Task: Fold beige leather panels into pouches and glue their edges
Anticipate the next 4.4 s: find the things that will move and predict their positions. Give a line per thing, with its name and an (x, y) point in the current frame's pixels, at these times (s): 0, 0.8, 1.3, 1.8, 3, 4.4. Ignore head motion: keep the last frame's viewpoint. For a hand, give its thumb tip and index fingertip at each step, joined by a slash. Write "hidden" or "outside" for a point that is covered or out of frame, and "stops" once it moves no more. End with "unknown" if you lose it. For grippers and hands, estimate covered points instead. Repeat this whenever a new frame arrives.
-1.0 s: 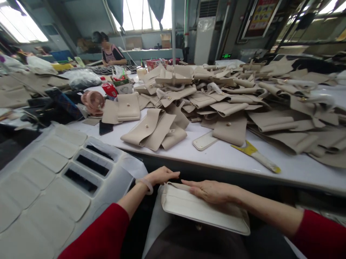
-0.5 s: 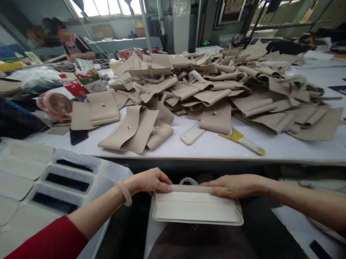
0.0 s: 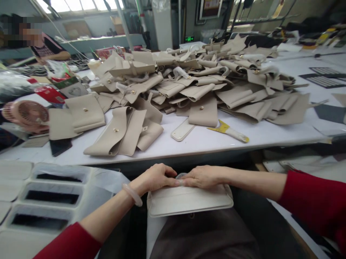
left hand: (178, 184)/(177, 177) (220, 207)/(213, 213) (218, 203)/(214, 211) (218, 203)/(217, 211) (197, 210)/(197, 216) (179, 228)/(183, 217)

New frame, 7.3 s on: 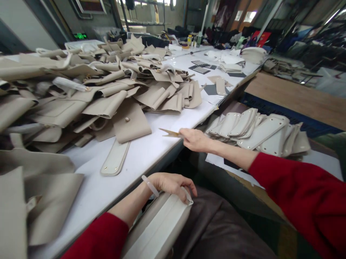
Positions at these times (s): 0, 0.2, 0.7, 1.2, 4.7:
beige leather pouch with white base: (159, 227) (159, 227) (162, 223) (162, 220) (169, 227)
yellow scraper with wrapped handle: (178, 135) (215, 175) (208, 217) (203, 221) hidden
left hand: (186, 208)/(196, 198) (188, 207)/(197, 196) (190, 204)/(197, 189) (188, 203)/(197, 184) (178, 190)/(178, 203)
right hand: (186, 142)/(180, 139) (215, 180)/(209, 178) (199, 208)/(201, 216) (195, 210)/(197, 221) unknown

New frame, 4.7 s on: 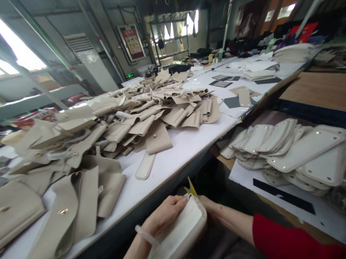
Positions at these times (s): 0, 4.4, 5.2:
beige leather pouch with white base: (181, 230) hidden (166, 247)
yellow scraper with wrapped handle: hidden (127, 252) (138, 249)

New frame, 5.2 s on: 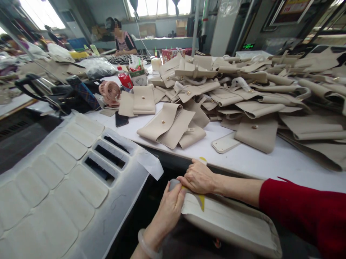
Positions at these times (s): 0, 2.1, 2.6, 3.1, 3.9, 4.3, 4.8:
beige leather pouch with white base: (228, 222) hidden hidden (234, 219) (246, 225) (234, 221) (233, 222)
yellow scraper with wrapped handle: (198, 191) hidden (186, 234) (192, 236) (200, 239) outside (284, 190)

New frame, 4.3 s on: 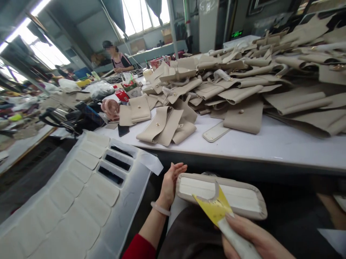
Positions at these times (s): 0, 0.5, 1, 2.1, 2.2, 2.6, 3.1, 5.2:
beige leather pouch with white base: (222, 196) (218, 195) (220, 189) (196, 187) (191, 184) (211, 195) (218, 196) (218, 196)
yellow scraper with wrapped handle: (223, 217) (260, 160) (280, 129) hidden hidden (281, 133) stops
oblong beige base panel with studs: (216, 132) (216, 132) (216, 132) (216, 132) (216, 132) (216, 132) (216, 132) (213, 197)
left hand: (173, 163)/(183, 165) (177, 191)/(179, 174) (180, 190)/(181, 173) (179, 179)/(184, 171) (180, 179)/(186, 171) (175, 177)/(180, 170) (171, 166)/(171, 163) (182, 179)/(176, 187)

